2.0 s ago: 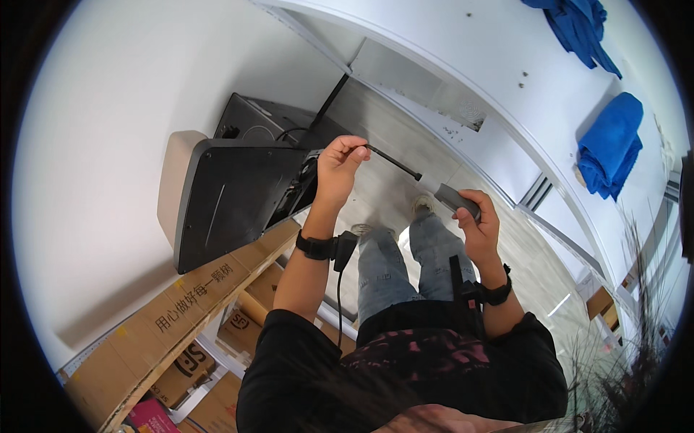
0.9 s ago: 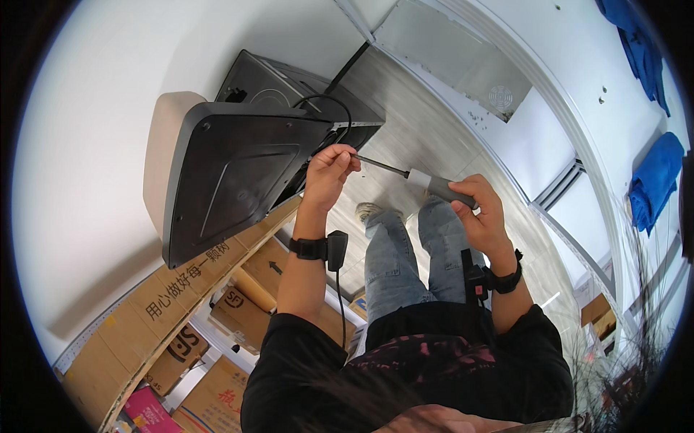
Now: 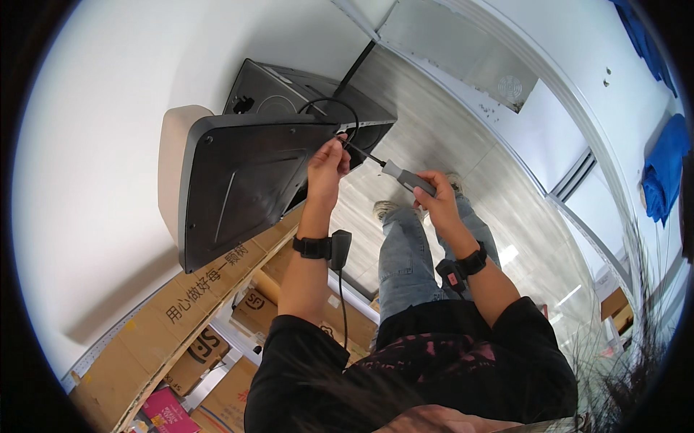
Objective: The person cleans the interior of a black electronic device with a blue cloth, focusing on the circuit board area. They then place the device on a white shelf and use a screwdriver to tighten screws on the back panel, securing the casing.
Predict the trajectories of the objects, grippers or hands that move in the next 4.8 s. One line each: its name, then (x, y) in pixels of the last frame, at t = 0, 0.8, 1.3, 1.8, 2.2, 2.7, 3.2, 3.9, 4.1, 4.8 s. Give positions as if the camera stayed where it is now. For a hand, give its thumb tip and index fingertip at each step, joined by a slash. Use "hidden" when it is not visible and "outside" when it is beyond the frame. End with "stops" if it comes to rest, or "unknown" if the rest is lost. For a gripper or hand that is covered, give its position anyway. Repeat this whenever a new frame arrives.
grey-handled screwdriver: (395, 171) (382, 168) (372, 163) (373, 161) (374, 160) (375, 159) (374, 162) (370, 163) (373, 160) (375, 157)
left hand: (338, 143)/(345, 137) (319, 131)/(313, 120) (318, 126)/(304, 125) stops
right hand: (413, 189)/(415, 177) (398, 187)/(403, 176) (388, 186)/(395, 174) (390, 185)/(402, 171) (394, 181)/(410, 165) (399, 175)/(408, 162) (393, 181)/(409, 166) (388, 179)/(396, 171) (402, 173)/(411, 162) (407, 165)/(405, 161)

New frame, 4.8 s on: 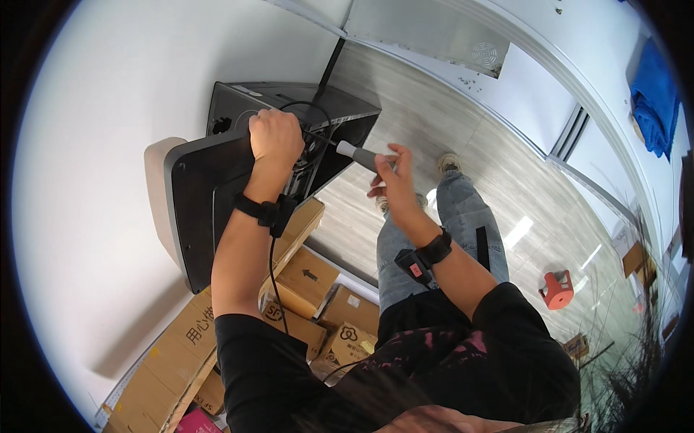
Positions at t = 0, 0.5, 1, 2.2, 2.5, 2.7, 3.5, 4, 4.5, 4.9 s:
grey-handled screwdriver: (349, 150) (349, 155) (443, 141) (529, 165) (423, 190) (374, 226) (328, 257) (320, 244) (316, 244) (313, 247)
small metal screw: hidden hidden hidden (459, 86) (330, 174) (307, 215) (288, 235) (280, 221) stops
left hand: (288, 130)/(282, 132) (289, 129)/(284, 131) (300, 123)/(290, 120) (437, 66)/(448, 71) (314, 175)/(324, 172) (296, 216)/(305, 213) (283, 238)/(290, 233) (281, 226)/(264, 219) stops
right hand: (381, 152)/(382, 149) (370, 167)/(375, 164) (470, 163)/(466, 156) (560, 207)/(550, 170) (468, 210)/(446, 186) (412, 233)/(388, 218) (341, 273)/(338, 256) (332, 259)/(329, 245) (329, 261)/(326, 246) (329, 263)/(321, 248)

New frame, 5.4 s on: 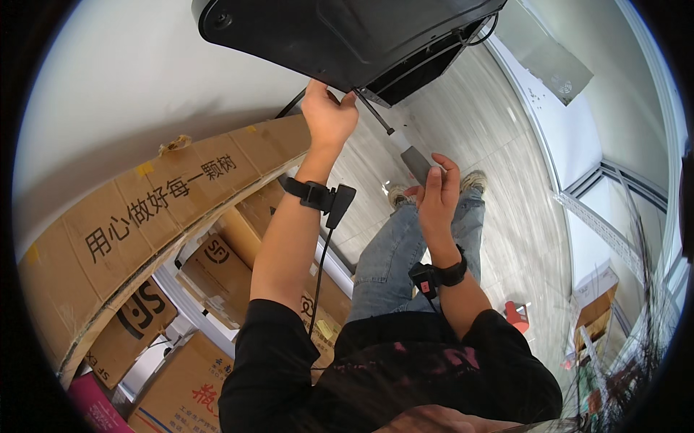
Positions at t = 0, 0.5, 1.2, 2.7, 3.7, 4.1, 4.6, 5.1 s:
grey-handled screwdriver: (401, 143) (404, 141) (403, 141) (400, 143) (403, 143) (402, 142) (405, 141) (448, 153)
right hand: (422, 171)/(438, 154) (425, 173)/(439, 158) (417, 176)/(437, 164) (413, 179)/(433, 162) (416, 179)/(428, 165) (415, 180)/(428, 165) (421, 175)/(431, 161) (465, 187)/(470, 177)

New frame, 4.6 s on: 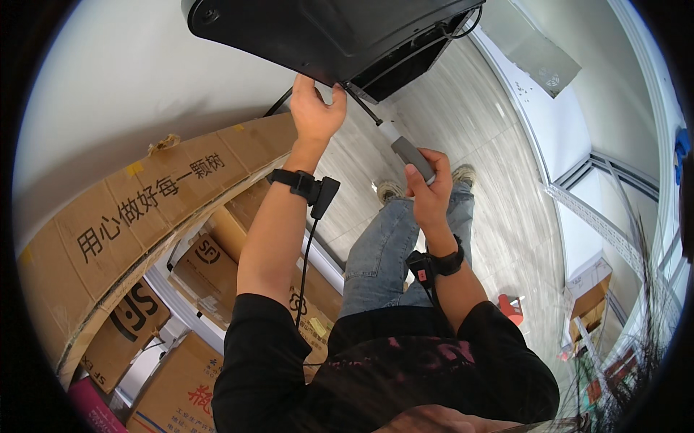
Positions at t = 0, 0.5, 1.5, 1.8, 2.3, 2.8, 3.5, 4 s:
grey-handled screwdriver: (390, 133) (433, 144) (661, 162) (659, 170) (661, 159) (658, 161) (653, 135) (612, 111)
small metal screw: hidden hidden (633, 59) (633, 59) (633, 59) (633, 55) (624, 60) (528, 37)
left hand: (336, 85)/(328, 72) (338, 89)/(328, 71) (646, 77)/(645, 64) (642, 72)/(641, 60) (646, 77)/(644, 65) (641, 63)/(637, 54) (633, 56)/(633, 55) (534, 34)/(537, 33)
right hand: (407, 166)/(417, 153) (452, 177)/(457, 167) (656, 191)/(656, 176) (653, 198)/(655, 184) (657, 187)/(658, 172) (653, 190)/(656, 176) (654, 162)/(655, 148) (625, 143)/(622, 121)

